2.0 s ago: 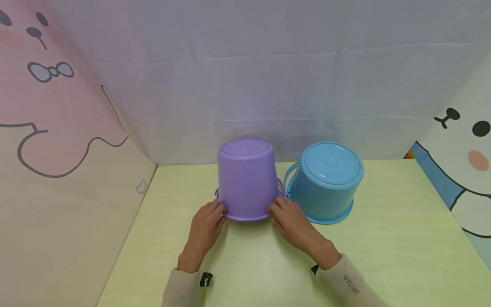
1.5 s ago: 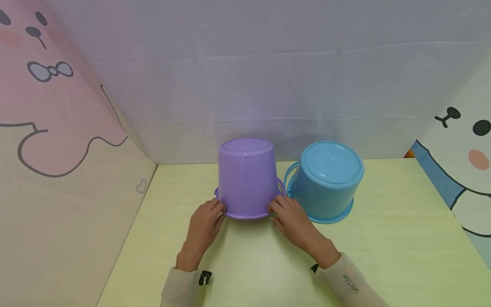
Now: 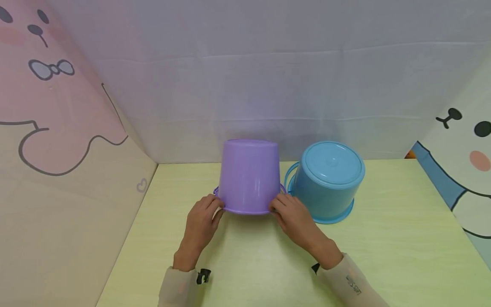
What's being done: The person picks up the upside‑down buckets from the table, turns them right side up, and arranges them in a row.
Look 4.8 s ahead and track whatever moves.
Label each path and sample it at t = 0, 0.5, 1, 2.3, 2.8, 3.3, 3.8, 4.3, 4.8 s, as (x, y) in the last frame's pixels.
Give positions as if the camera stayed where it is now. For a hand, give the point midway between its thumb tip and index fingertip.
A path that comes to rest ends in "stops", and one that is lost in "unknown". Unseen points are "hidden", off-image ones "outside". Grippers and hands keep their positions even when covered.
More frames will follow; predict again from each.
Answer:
left hand: (223, 209) (222, 207) (221, 203) (218, 196) (214, 201) (214, 204) (214, 201) stops
right hand: (270, 212) (271, 210) (271, 207) (274, 201) (278, 205) (282, 209) (286, 211) (278, 216) (279, 214)

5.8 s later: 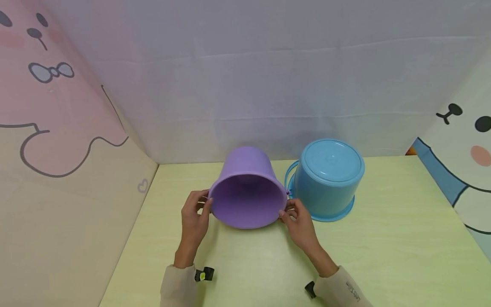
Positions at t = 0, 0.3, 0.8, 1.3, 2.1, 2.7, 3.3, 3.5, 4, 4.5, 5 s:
purple plastic bucket: (248, 188) (247, 187) (247, 187) (247, 187) (246, 187) (245, 185) (244, 183) (244, 183) (244, 180) (242, 176) (241, 174)
left hand: (211, 195) (211, 195) (209, 196) (209, 195) (209, 193) (208, 191) (207, 190) (207, 189) (206, 185) (205, 182) (204, 177)
right hand: (280, 209) (280, 207) (281, 204) (282, 200) (281, 199) (281, 193) (280, 190) (281, 189) (279, 186) (276, 179) (273, 174)

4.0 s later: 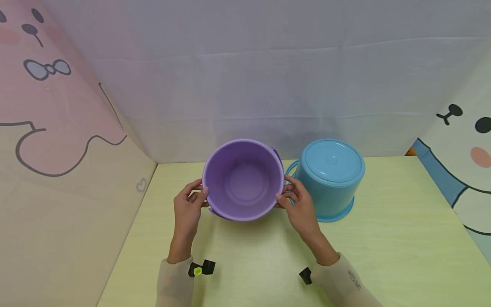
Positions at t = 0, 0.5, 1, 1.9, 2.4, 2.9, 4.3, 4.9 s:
left hand: (205, 185) (204, 181) (204, 177) (205, 174) (205, 171) (204, 171) (215, 200) (231, 210)
right hand: (279, 186) (275, 179) (273, 174) (273, 167) (272, 164) (272, 163) (284, 199) (295, 206)

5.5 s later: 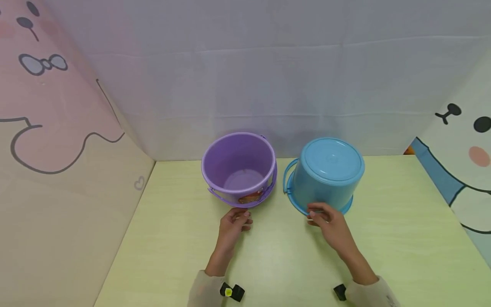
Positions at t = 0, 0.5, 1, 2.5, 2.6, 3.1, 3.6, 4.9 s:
left hand: (247, 213) (261, 212) (276, 210) (300, 218) (300, 218) (300, 219) (299, 219) (294, 217)
right hand: (308, 209) (320, 210) (333, 209) (343, 219) (343, 220) (343, 222) (344, 220) (343, 226)

